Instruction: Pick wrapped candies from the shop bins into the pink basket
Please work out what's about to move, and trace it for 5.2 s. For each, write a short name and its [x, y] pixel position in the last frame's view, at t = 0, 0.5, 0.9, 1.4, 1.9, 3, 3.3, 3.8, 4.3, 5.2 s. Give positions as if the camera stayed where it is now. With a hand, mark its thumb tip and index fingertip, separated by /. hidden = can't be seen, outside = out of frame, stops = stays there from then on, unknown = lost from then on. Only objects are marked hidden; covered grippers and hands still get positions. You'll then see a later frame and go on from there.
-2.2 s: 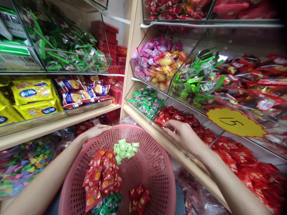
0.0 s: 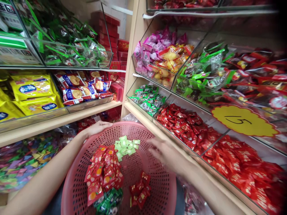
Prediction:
red wrapped candy: hidden hidden [180, 123] [179, 124] [147, 158] [143, 174] [140, 174] [140, 174] [140, 174] hidden
red wrapped candy: hidden hidden hidden hidden hidden hidden hidden hidden [172, 121] [150, 171]
right hand: [153, 149]/[146, 143] [174, 122]/[181, 120] [178, 126]/[181, 122] [180, 128]/[182, 124] [150, 162]/[145, 157] [152, 181]/[147, 180] [155, 177]/[145, 173] [162, 148]/[156, 146] [171, 125]/[169, 121] [155, 173]/[151, 171]

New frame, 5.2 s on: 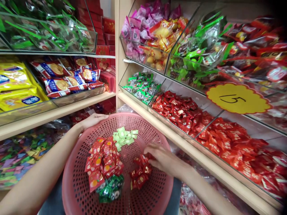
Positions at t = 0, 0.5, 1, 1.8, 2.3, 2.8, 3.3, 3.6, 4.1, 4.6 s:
pink plastic basket: [118, 165] [116, 164] [117, 162] [119, 168] [118, 166] [116, 164] [116, 161] [117, 160] [118, 159] [121, 165]
red wrapped candy: [146, 157] [142, 162] [142, 162] hidden hidden hidden hidden hidden hidden hidden
red wrapped candy: hidden hidden [172, 116] [139, 160] stops
right hand: [151, 158]/[147, 157] [152, 160]/[146, 160] [180, 116]/[169, 116] [149, 167]/[144, 168] [147, 167]/[142, 169] [175, 120]/[183, 117] [180, 121]/[177, 116] [174, 110]/[170, 100] [168, 111]/[167, 98] [171, 108]/[172, 97]

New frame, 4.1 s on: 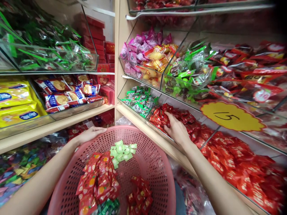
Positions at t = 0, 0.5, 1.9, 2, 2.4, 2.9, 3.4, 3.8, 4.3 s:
pink plastic basket: [114, 179] [117, 187] [117, 190] stops
red wrapped candy: [166, 119] [171, 119] [145, 170] [145, 171] [144, 166] [143, 174] stops
right hand: [166, 124]/[165, 112] [169, 122]/[170, 111] [149, 182]/[144, 174] [150, 180]/[145, 173] [146, 170]/[144, 169] [144, 178]/[142, 179] [144, 172]/[146, 177] [146, 177]/[143, 177] [149, 176]/[146, 176]

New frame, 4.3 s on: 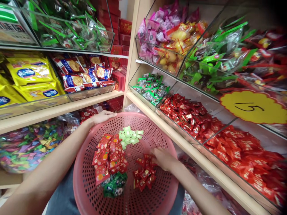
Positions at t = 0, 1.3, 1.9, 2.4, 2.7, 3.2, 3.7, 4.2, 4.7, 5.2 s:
pink plastic basket: [126, 165] [122, 157] [122, 160] [122, 156] [122, 156] [124, 162] [124, 162] [123, 160] [122, 156] [122, 156]
red wrapped candy: hidden hidden hidden [187, 102] [186, 101] [149, 154] [148, 156] [151, 154] stops
right hand: [154, 157]/[152, 157] [165, 108]/[169, 105] [168, 105]/[168, 105] [182, 99]/[181, 100] [180, 99]/[180, 99] [151, 161]/[150, 156] [157, 166]/[154, 165] [160, 127]/[161, 129] [166, 113]/[166, 106] [171, 108]/[168, 106]

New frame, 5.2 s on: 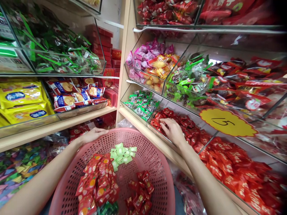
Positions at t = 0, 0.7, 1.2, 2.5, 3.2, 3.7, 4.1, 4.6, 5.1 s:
pink plastic basket: [113, 180] [114, 186] [114, 189] [113, 180] [113, 183] [115, 192] [116, 192] [115, 192] [113, 188]
red wrapped candy: [162, 124] [166, 123] [142, 179] [143, 175] [143, 175] hidden hidden hidden hidden
red wrapped candy: hidden hidden hidden [158, 124] [166, 112] [147, 182] [145, 178] [147, 177] [144, 176]
right hand: [162, 123]/[159, 121] [165, 126]/[163, 119] [150, 189]/[144, 185] [158, 127]/[156, 123] [168, 116]/[167, 113] [149, 186]/[145, 187] [153, 196]/[149, 194] [152, 182]/[149, 178] [150, 177]/[148, 177]

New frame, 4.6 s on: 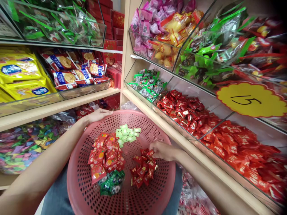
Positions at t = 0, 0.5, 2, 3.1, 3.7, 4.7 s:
pink plastic basket: [121, 163] [119, 160] [118, 158] [120, 161] stops
red wrapped candy: hidden hidden hidden [169, 109] [157, 119] [144, 153]
right hand: [154, 157]/[151, 154] [153, 153]/[151, 153] [167, 109]/[168, 107] [168, 110]/[169, 106] [158, 125]/[156, 114] [147, 158]/[145, 161]

